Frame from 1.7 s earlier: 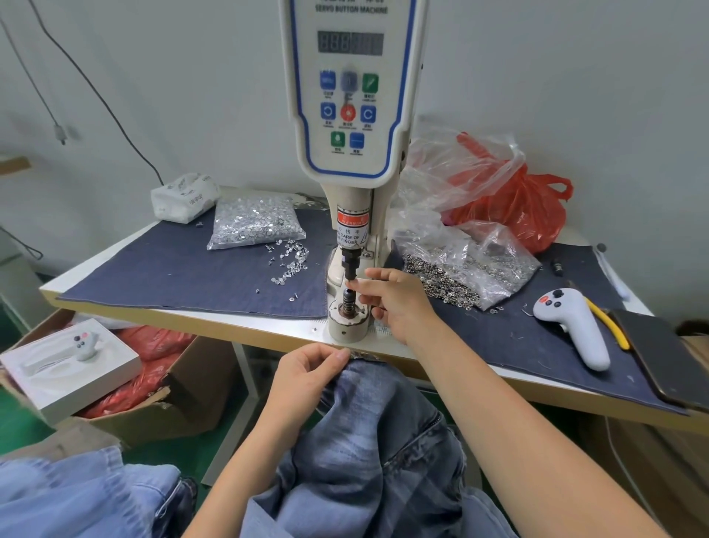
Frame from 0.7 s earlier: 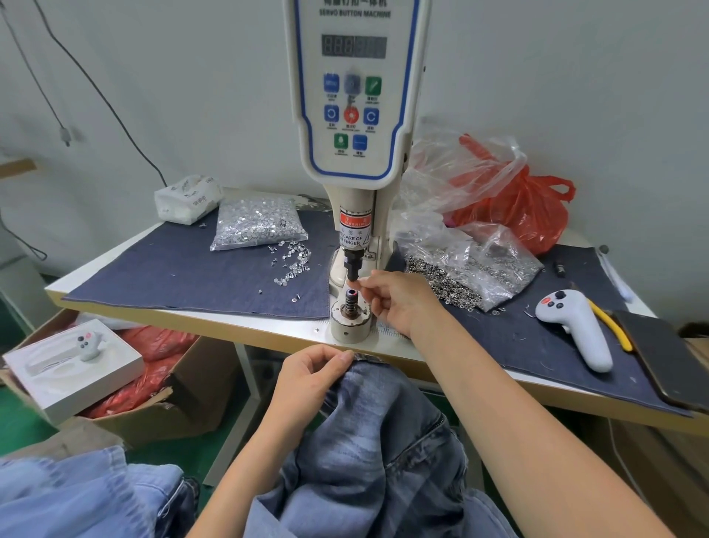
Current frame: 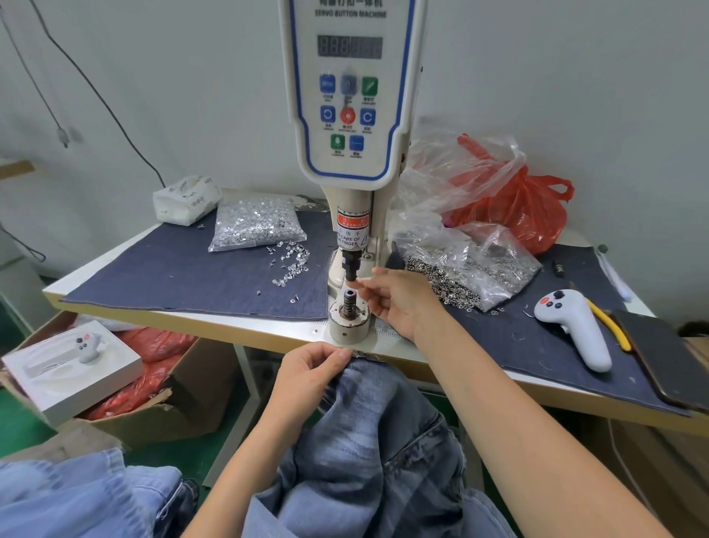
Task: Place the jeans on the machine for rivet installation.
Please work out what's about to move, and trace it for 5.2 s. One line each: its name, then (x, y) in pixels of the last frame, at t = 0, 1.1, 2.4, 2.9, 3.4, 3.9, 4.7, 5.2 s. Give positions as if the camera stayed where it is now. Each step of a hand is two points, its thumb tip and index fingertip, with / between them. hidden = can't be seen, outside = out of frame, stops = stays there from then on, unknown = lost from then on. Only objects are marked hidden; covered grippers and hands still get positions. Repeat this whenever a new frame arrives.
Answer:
blue denim jeans: (371, 455) (365, 435) stops
small silver washer: hidden hidden hidden (311, 283) (339, 281) (349, 286) (351, 290) (350, 293)
left hand: (349, 349)/(354, 362) (278, 289)/(296, 289) (301, 292)/(300, 295) (304, 278)/(308, 281) (336, 282)/(334, 278) (350, 284)/(350, 285) (351, 291)/(351, 287) (342, 324)/(356, 311)
right hand: (358, 285)/(370, 271) (351, 329)/(357, 326) (350, 328)/(355, 324) (351, 329)/(356, 326) (352, 331)/(357, 325) (352, 330)/(357, 325) (351, 330)/(355, 327) (353, 331)/(351, 331)

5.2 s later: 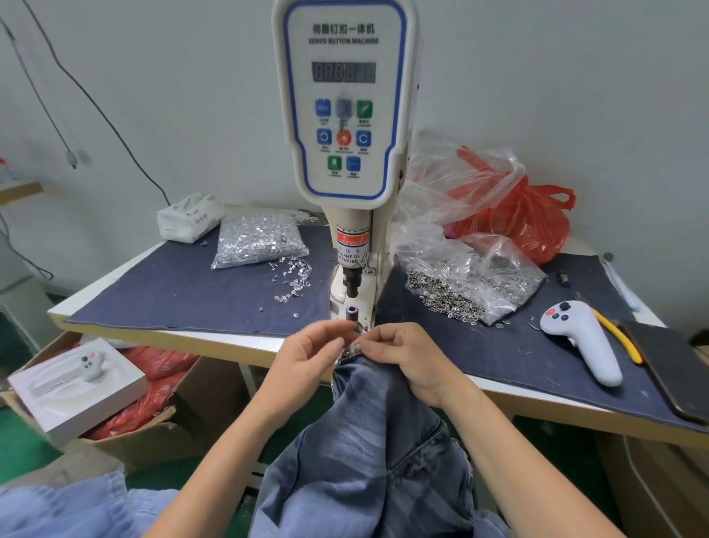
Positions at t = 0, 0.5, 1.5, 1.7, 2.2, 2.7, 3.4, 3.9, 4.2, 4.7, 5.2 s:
blue denim jeans: (371, 455) (375, 465) (361, 434) (368, 436) (353, 419) (357, 407) (357, 411) (371, 443) (381, 462) (406, 449) (384, 449)
small metal rivet cap: hidden hidden hidden hidden hidden hidden (354, 308) (358, 346) hidden hidden hidden
left hand: (343, 342)/(358, 329) (358, 364)/(353, 384) (345, 331)/(343, 341) (356, 334)/(356, 344) (334, 309)/(326, 330) (335, 307)/(327, 324) (334, 312)/(333, 325) (338, 308)/(358, 361) (380, 354)/(379, 358) (377, 355)/(368, 379) (369, 367)/(342, 398)
right hand: (355, 349)/(353, 349) (360, 357)/(352, 361) (372, 326)/(376, 329) (384, 325)/(389, 329) (372, 312)/(371, 315) (372, 311)/(370, 314) (372, 313)/(368, 320) (379, 348)/(383, 348) (378, 351)/(380, 352) (393, 397)/(400, 394) (449, 300)/(441, 305)

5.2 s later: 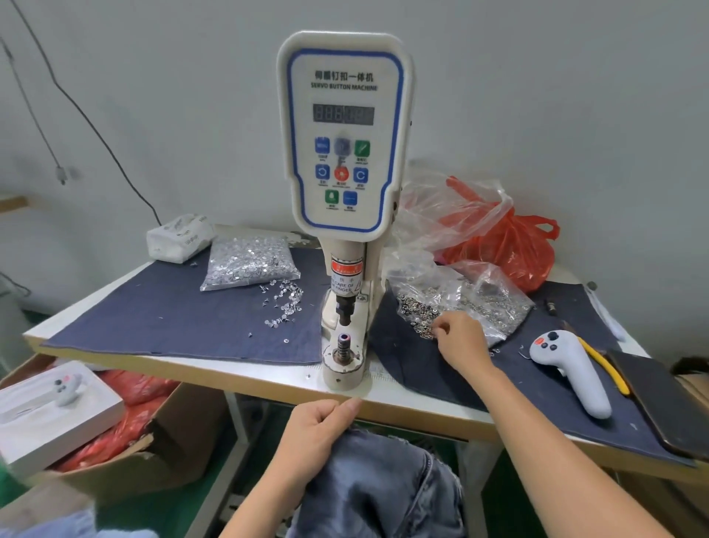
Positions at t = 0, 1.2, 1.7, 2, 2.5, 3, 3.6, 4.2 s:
blue denim jeans: (377, 488) (376, 503) stops
small metal rivet cap: hidden (424, 336) (359, 367) (355, 378) (354, 384) (350, 390) (356, 345) (345, 327)
left hand: (361, 399)/(333, 431) (365, 401)/(328, 436) (357, 390)/(353, 391) (352, 389)/(352, 373) (357, 395)/(356, 381) (352, 397)/(351, 384) (349, 391)/(339, 364) (345, 393)/(343, 378)
right hand: (441, 328)/(433, 332) (427, 338)/(424, 328) (364, 369)/(361, 353) (355, 373)/(360, 367) (351, 379)/(353, 380) (347, 391)/(343, 397) (352, 348)/(368, 353) (343, 330)/(365, 330)

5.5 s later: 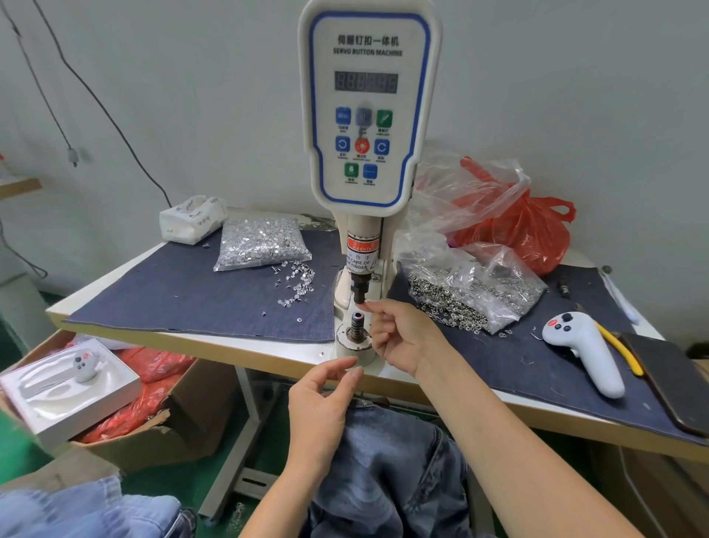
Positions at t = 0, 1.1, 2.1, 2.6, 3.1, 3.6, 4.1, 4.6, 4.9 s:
blue denim jeans: (385, 474) (380, 434) (388, 422) stops
small silver washer: hidden hidden hidden hidden (285, 305) (336, 289) (360, 310) stops
left hand: (361, 370)/(359, 357) (242, 306)/(251, 296) (278, 292)/(282, 292) (271, 289)/(271, 288) (282, 303)/(282, 305) (338, 290)/(336, 292) (361, 309)/(363, 308) stops
right hand: (363, 307)/(357, 309) (376, 336)/(380, 343) (378, 340)/(385, 347) stops

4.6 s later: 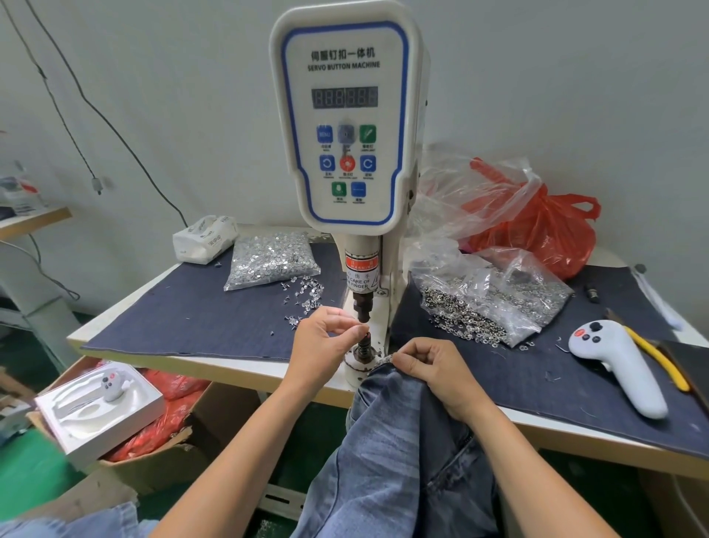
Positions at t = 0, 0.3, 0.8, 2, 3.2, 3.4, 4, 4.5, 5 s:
blue denim jeans: (399, 457) (398, 457) (398, 457) (357, 493) (379, 473) (387, 463) (377, 416) (379, 438) (381, 440)
left hand: (369, 327)/(368, 326) (369, 327)/(369, 326) (327, 326)/(340, 338) (357, 361)/(352, 394) (363, 371)/(357, 388) (359, 368)/(372, 383) (347, 327)/(352, 338) (350, 331)/(356, 339) (351, 333)/(353, 345)
right hand: (387, 360)/(394, 366) (387, 360)/(394, 366) (388, 359)/(392, 366) (373, 411)/(380, 427) (385, 391)/(400, 418) (389, 391)/(385, 406) (377, 333)/(394, 346) (382, 329)/(383, 347) (381, 331)/(377, 344)

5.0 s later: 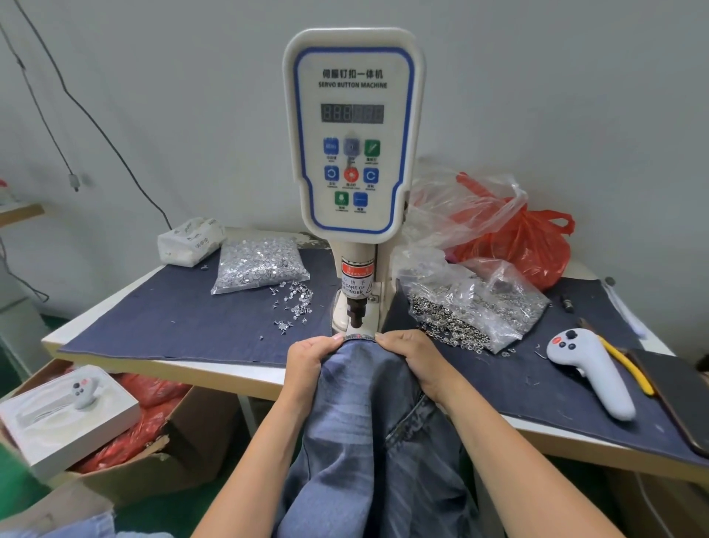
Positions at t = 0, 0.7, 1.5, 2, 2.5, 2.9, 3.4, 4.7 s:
blue denim jeans: (371, 444) (368, 443) (370, 438) (396, 486) outside (391, 537) (396, 524) (392, 500)
small metal rivet cap: hidden hidden (358, 338) (361, 360) (366, 392) (372, 430) (371, 422) hidden
left hand: (342, 338)/(345, 350) (342, 338)/(349, 346) (340, 338)/(345, 350) (385, 379)/(380, 393) (402, 467)/(378, 472) (376, 443)/(362, 437) (362, 419)/(343, 423) (370, 398)/(369, 407)
right hand: (371, 336)/(367, 349) (372, 336)/(373, 355) (373, 338)/(375, 355) (375, 377)/(379, 396) (404, 495)/(417, 492) (378, 447)/(418, 481) (383, 435)/(406, 440) (369, 399)/(368, 404)

